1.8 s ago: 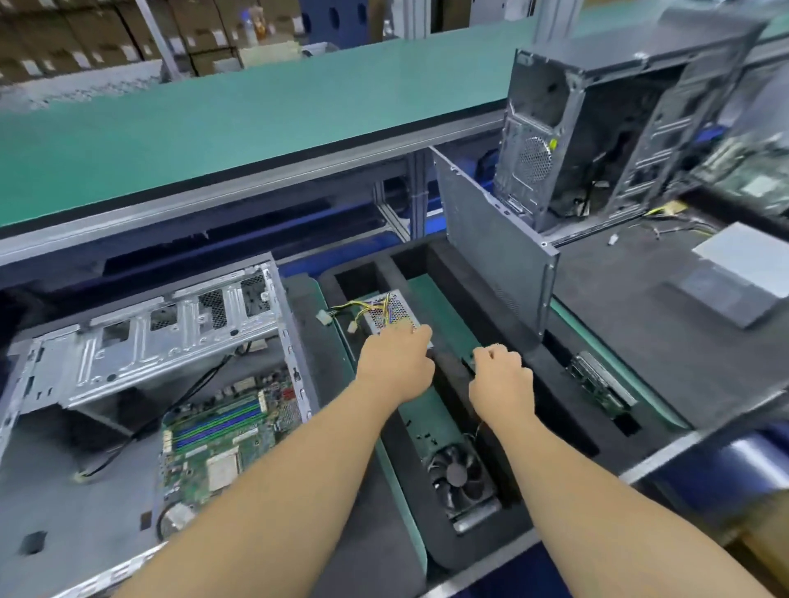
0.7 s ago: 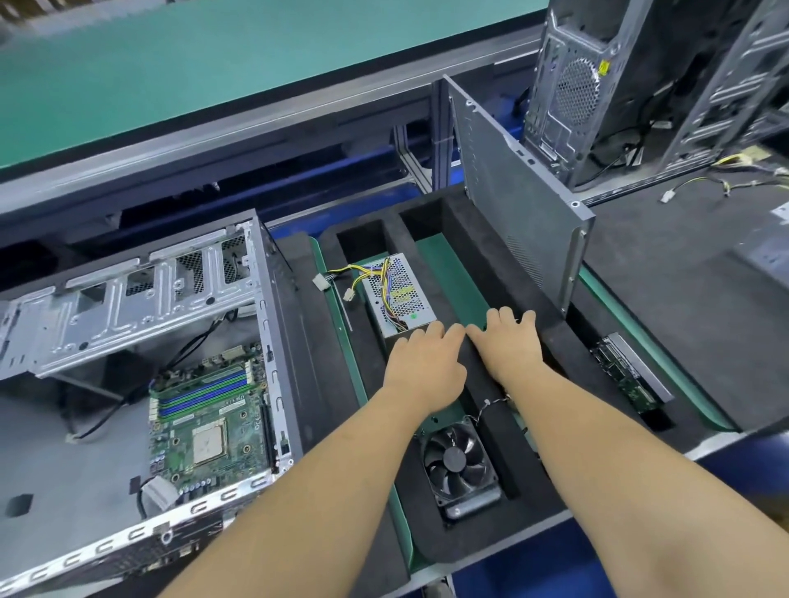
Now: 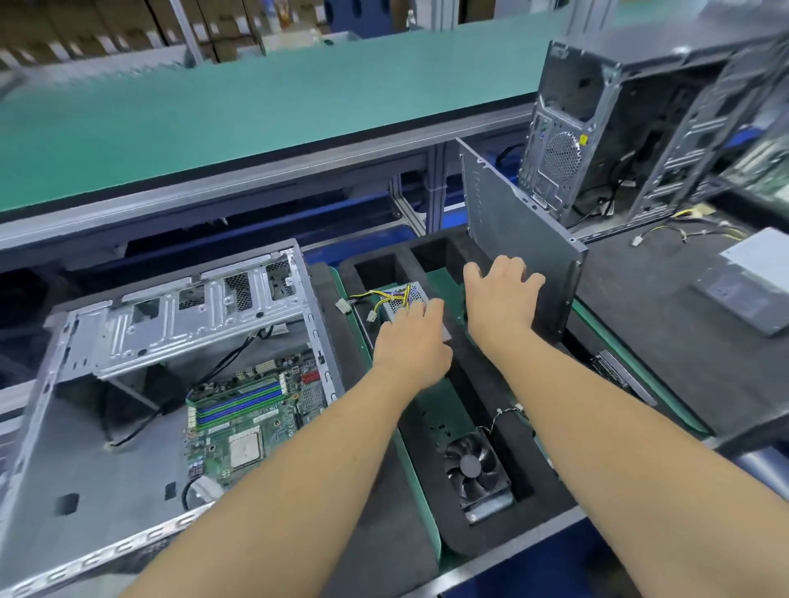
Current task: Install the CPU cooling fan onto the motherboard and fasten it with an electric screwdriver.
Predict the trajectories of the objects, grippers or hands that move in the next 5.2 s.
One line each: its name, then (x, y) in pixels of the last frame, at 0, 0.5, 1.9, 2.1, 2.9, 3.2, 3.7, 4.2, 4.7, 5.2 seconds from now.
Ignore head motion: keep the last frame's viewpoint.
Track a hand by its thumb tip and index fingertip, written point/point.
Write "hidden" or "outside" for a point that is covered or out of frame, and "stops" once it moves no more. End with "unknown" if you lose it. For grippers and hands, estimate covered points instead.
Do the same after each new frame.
black CPU cooling fan with purple label: hidden (236, 261) (214, 409) (220, 413) (219, 403) (227, 413) (210, 403) (213, 401) (202, 399) (233, 417)
left hand: (440, 343)/(435, 308) (259, 324)/(200, 237) (220, 445)/(198, 383) (222, 447)/(204, 383) (229, 429)/(200, 380) (232, 449)/(212, 384) (230, 431)/(197, 382) (201, 396)/(199, 387) (119, 380)/(159, 403) (134, 406)/(148, 412)
right hand: (487, 321)/(482, 273) (260, 308)/(253, 227) (225, 431)/(239, 374) (245, 442)/(244, 378) (262, 388)/(266, 386) (259, 426)/(244, 375) (249, 385)/(269, 378) (236, 396)/(242, 407) (166, 423)/(260, 376) (232, 458)/(233, 375)

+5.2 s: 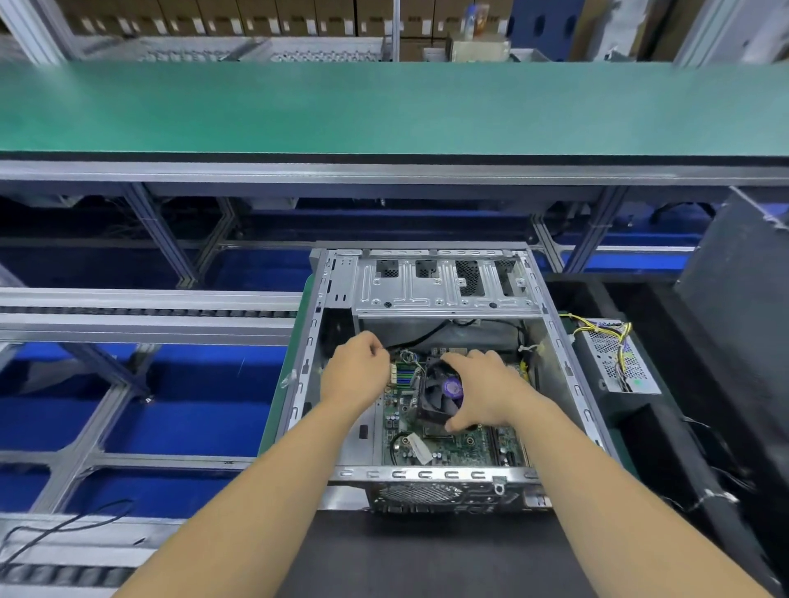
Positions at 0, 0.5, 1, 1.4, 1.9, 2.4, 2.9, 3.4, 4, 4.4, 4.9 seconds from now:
black CPU cooling fan with purple label: (444, 391) (442, 402) (439, 405) (436, 408) (436, 407) (435, 407) (431, 407) (436, 406) (437, 410) (435, 410) (444, 409)
black cable with white tag: (417, 449) (417, 449) (426, 461) (403, 467) hidden hidden hidden hidden hidden (407, 469) (418, 458)
left hand: (376, 351)/(385, 360) (392, 437)/(387, 441) (401, 448)/(410, 445) (386, 459)/(404, 464) (392, 464)/(389, 470) (394, 477)/(390, 474) (391, 473)/(387, 471) (391, 470)/(387, 469) (392, 470)/(387, 469) (397, 456)/(396, 454) (420, 446)/(441, 373)
right hand: (443, 429)/(445, 352) (453, 435)/(437, 363) (446, 438)/(430, 364) (443, 441)/(427, 364) (439, 440)/(427, 366) (439, 441)/(425, 366) (434, 440)/(421, 364) (440, 440)/(427, 364) (443, 446)/(427, 368) (431, 454)/(423, 373) (472, 378)/(464, 387)

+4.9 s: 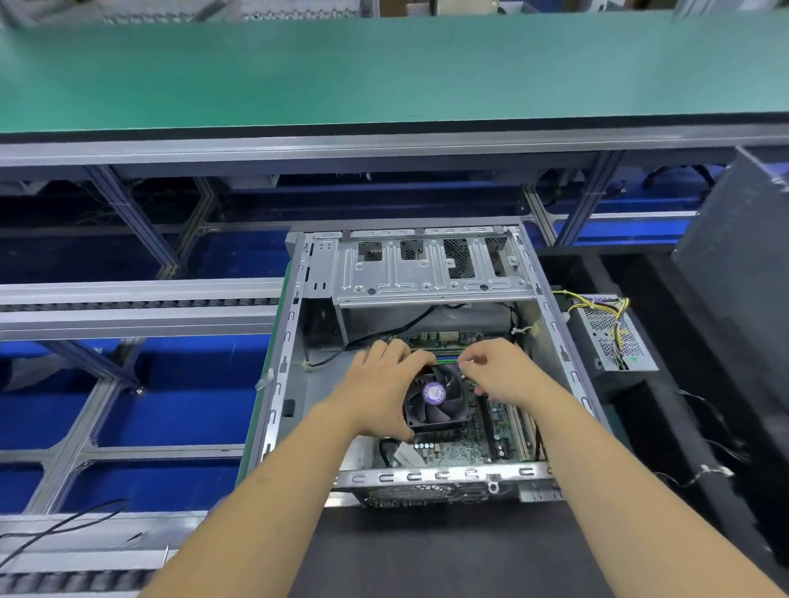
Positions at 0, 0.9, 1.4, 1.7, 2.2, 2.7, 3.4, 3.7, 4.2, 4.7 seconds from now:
left hand: (411, 438)/(431, 360) (431, 424)/(434, 358) (435, 427)/(435, 360) (433, 427)/(437, 359) (431, 427)/(435, 359) (432, 429)/(436, 360) (376, 414)/(380, 427) (365, 417)/(393, 434) (361, 439)/(382, 457) (362, 439)/(381, 458)
right hand: (463, 364)/(456, 374) (484, 380)/(459, 368) (461, 375)/(460, 378) (464, 377)/(464, 383) (462, 377)/(464, 384) (467, 377)/(465, 385) (419, 433)/(398, 354) (416, 425)/(403, 350) (415, 431)/(399, 358) (415, 436)/(398, 360)

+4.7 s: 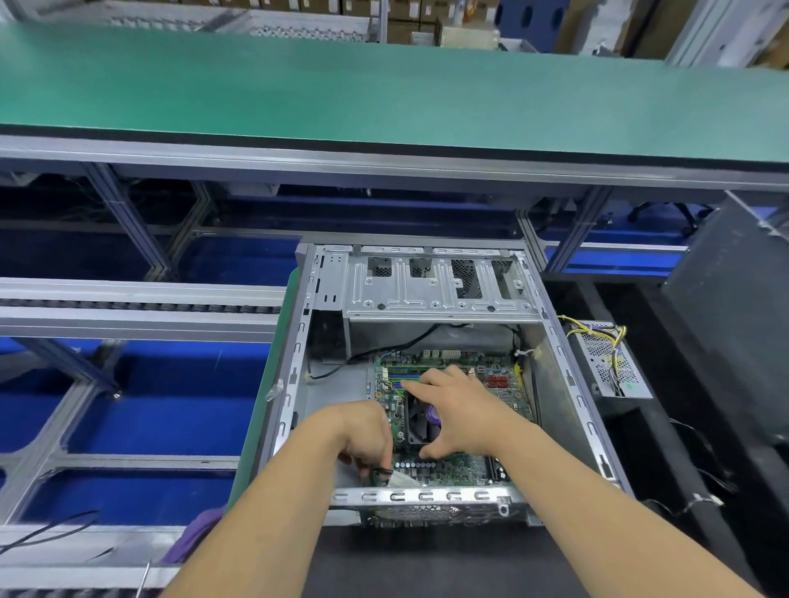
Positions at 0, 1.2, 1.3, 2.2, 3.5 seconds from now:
black cable with white tag: (398, 480) (414, 465) stops
left hand: (365, 456)/(384, 476) (457, 436)/(442, 382) (452, 440)/(439, 390) (381, 387)/(387, 369) outside
right hand: (417, 454)/(402, 377) (485, 371)/(501, 390) (465, 368)/(471, 391) (395, 380)/(369, 342) outside

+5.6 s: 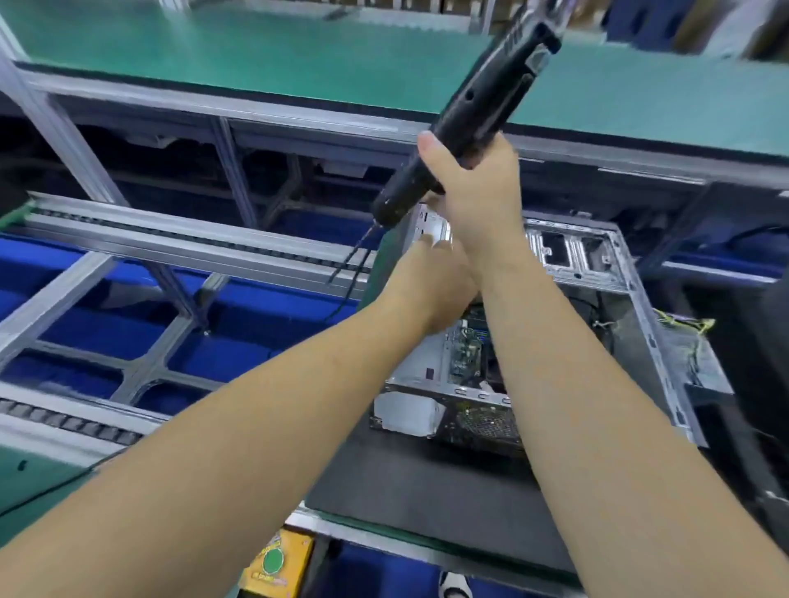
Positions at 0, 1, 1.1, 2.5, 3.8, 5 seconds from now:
black corded electric screwdriver: (469, 117) (626, 188) (628, 186) (605, 198) (553, 186) (547, 184)
left hand: (443, 275)/(446, 272) (478, 329)/(468, 333) (478, 333)/(461, 332) (513, 373)/(459, 387) (547, 383)/(552, 367) (550, 394)/(555, 348)
right hand: (419, 147)/(433, 140) (597, 174)/(606, 173) (599, 172)/(602, 176) (635, 170)/(580, 191) (569, 148)/(525, 176) (541, 163)/(513, 188)

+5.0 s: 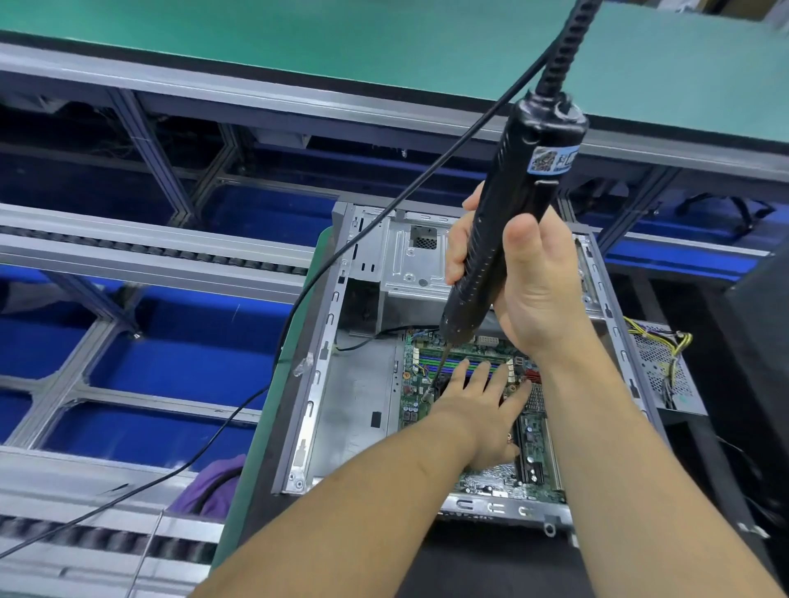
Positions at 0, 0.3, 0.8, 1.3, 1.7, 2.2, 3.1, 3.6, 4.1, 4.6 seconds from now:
black corded electric screwdriver: (512, 222) (524, 226) (499, 232) (522, 232) (666, 150) (709, 258) (740, 259) (731, 258) (729, 262) (704, 258)
left hand: (515, 442)/(520, 381) (516, 444)/(520, 381) (520, 445)/(519, 380) (522, 443)/(518, 379) (524, 439)/(515, 368) (515, 445)/(490, 366) stops
right hand: (503, 201)/(463, 214) (515, 214)/(469, 222) (483, 225)/(445, 232) (529, 207)/(465, 218) (617, 114)/(586, 150) (775, 211)/(647, 231) outside/(669, 232) outside/(663, 234) outside/(662, 233) (758, 215)/(630, 233)

